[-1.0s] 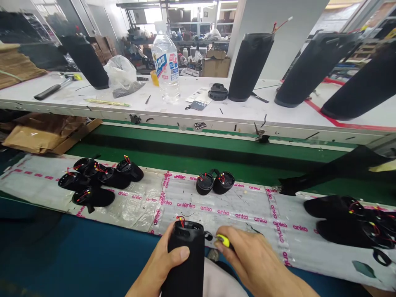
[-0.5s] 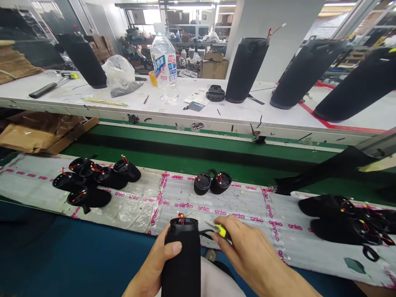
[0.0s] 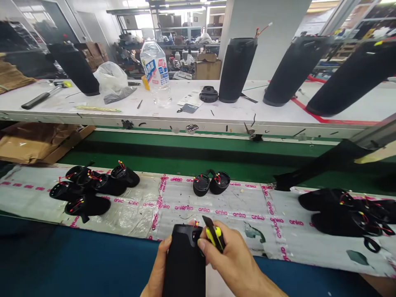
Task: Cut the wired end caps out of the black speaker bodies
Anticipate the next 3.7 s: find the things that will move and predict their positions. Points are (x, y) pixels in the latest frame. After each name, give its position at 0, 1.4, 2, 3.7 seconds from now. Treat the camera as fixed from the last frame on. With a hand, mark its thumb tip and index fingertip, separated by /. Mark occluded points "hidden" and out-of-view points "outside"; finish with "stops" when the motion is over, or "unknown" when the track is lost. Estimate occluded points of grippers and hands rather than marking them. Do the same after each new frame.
yellow and black utility knife: (215, 237) (216, 255) (228, 264) hidden
black speaker body with wires: (186, 262) (192, 263) (191, 248) (216, 194)
black speaker body with wires: (342, 224) (342, 224) (342, 224) (350, 207)
left hand: (177, 231)/(196, 233) (198, 253)/(187, 225) (197, 239)/(184, 219) (229, 195)/(207, 184)
right hand: (201, 241)/(202, 244) (223, 256)/(215, 259) (212, 257)/(214, 248) (345, 213)/(352, 214)

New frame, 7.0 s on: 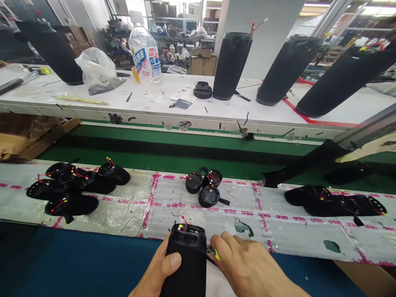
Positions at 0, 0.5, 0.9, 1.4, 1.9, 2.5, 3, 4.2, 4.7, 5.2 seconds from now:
yellow and black utility knife: (217, 256) (216, 259) (216, 261) (212, 256) (222, 257) (254, 242) (260, 244) (221, 252) (221, 254) (221, 258)
black speaker body with wires: hidden (185, 262) (186, 262) (187, 260) (187, 263) (184, 271) (188, 271) (185, 263) (185, 266) (186, 268)
right hand: (221, 253)/(214, 253) (226, 259)/(217, 256) (229, 263)/(223, 267) (216, 259)/(217, 260) (226, 253)/(219, 250) (236, 250)/(222, 243) (240, 252)/(229, 251) (225, 247)/(221, 253) (233, 250)/(224, 255) (239, 257)/(226, 258)

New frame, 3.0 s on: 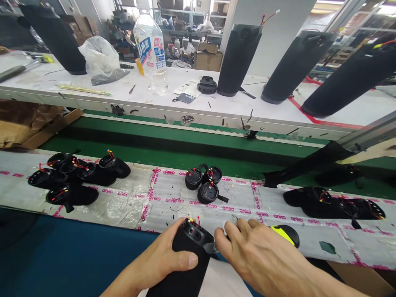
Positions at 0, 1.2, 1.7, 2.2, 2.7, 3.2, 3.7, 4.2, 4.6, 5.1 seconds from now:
yellow and black utility knife: (257, 239) (217, 246) (218, 247) (217, 251) (215, 243) (241, 235) (247, 236) (233, 224) (210, 234) (213, 236)
black speaker body with wires: (184, 262) (182, 254) (182, 256) (183, 259) (183, 257) (181, 257) (182, 259) (179, 255) (178, 250) (184, 251)
left hand: (199, 260)/(203, 221) (188, 246)/(195, 221) (191, 250)/(198, 221) (192, 252)/(189, 216) (186, 244)/(193, 219) (186, 248)/(193, 219) (190, 252)/(189, 217) (178, 239)/(181, 215) (172, 241)/(181, 213) (164, 233)/(168, 211)
right hand: (237, 246)/(226, 244) (222, 241)/(217, 246) (230, 244)/(221, 248) (235, 251)/(222, 251) (222, 235)/(219, 241) (231, 238)/(221, 241) (229, 240)/(222, 242) (230, 223)/(224, 225) (200, 236)/(196, 218) (201, 240)/(200, 231)

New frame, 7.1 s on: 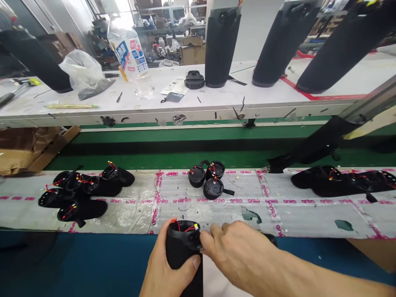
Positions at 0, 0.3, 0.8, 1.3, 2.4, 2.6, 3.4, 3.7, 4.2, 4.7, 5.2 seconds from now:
yellow and black utility knife: (235, 244) (243, 247) (208, 247) (213, 235) (202, 247) (203, 245) (192, 249) (189, 250) (194, 252) (194, 257) (193, 256)
black speaker body with wires: (184, 257) (187, 259) (185, 258) (178, 257) (177, 255) (176, 253) (170, 256) (169, 257) (173, 262) stops
left hand: (193, 250)/(174, 220) (197, 253)/(178, 221) (181, 244)/(183, 216) (173, 237)/(176, 218) (182, 241)/(167, 218) (174, 235)/(164, 217) (172, 241)/(154, 222) (172, 243)/(153, 224) (166, 242)/(158, 224) (173, 247)/(160, 224) (175, 245)/(160, 223)
right hand: (225, 252)/(214, 254) (222, 257)/(217, 257) (202, 248)/(209, 244) (210, 235)/(212, 238) (209, 251)/(205, 254) (197, 243)/(199, 243) (193, 248)/(192, 251) (196, 252)/(191, 254) (190, 250)/(191, 252) (201, 252)/(194, 255) (200, 251)/(195, 253)

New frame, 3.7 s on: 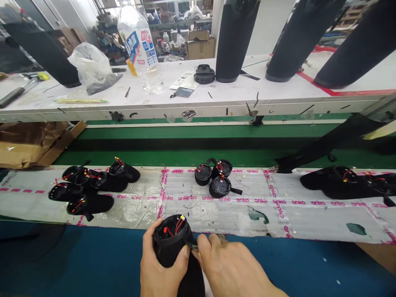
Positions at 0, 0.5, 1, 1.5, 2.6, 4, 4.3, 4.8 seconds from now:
yellow and black utility knife: (199, 248) (205, 251) (204, 256) (204, 254) (206, 247) (207, 240) (208, 239) (211, 242)
black speaker body with wires: (179, 255) (183, 260) (184, 263) (184, 261) (186, 261) (190, 260) stops
left hand: (182, 241)/(162, 221) (177, 240)/(167, 222) (184, 245)/(168, 221) (186, 243)/(169, 221) (190, 249)/(170, 222) (188, 241)/(183, 217) (190, 241)/(185, 217) (194, 246)/(189, 218)
right hand: (206, 251)/(202, 253) (200, 249)/(202, 251) (211, 251)/(205, 254) (210, 250)/(206, 251) (226, 253)/(212, 255) (207, 237)/(212, 239) (207, 237)/(212, 237) (209, 242)/(215, 241)

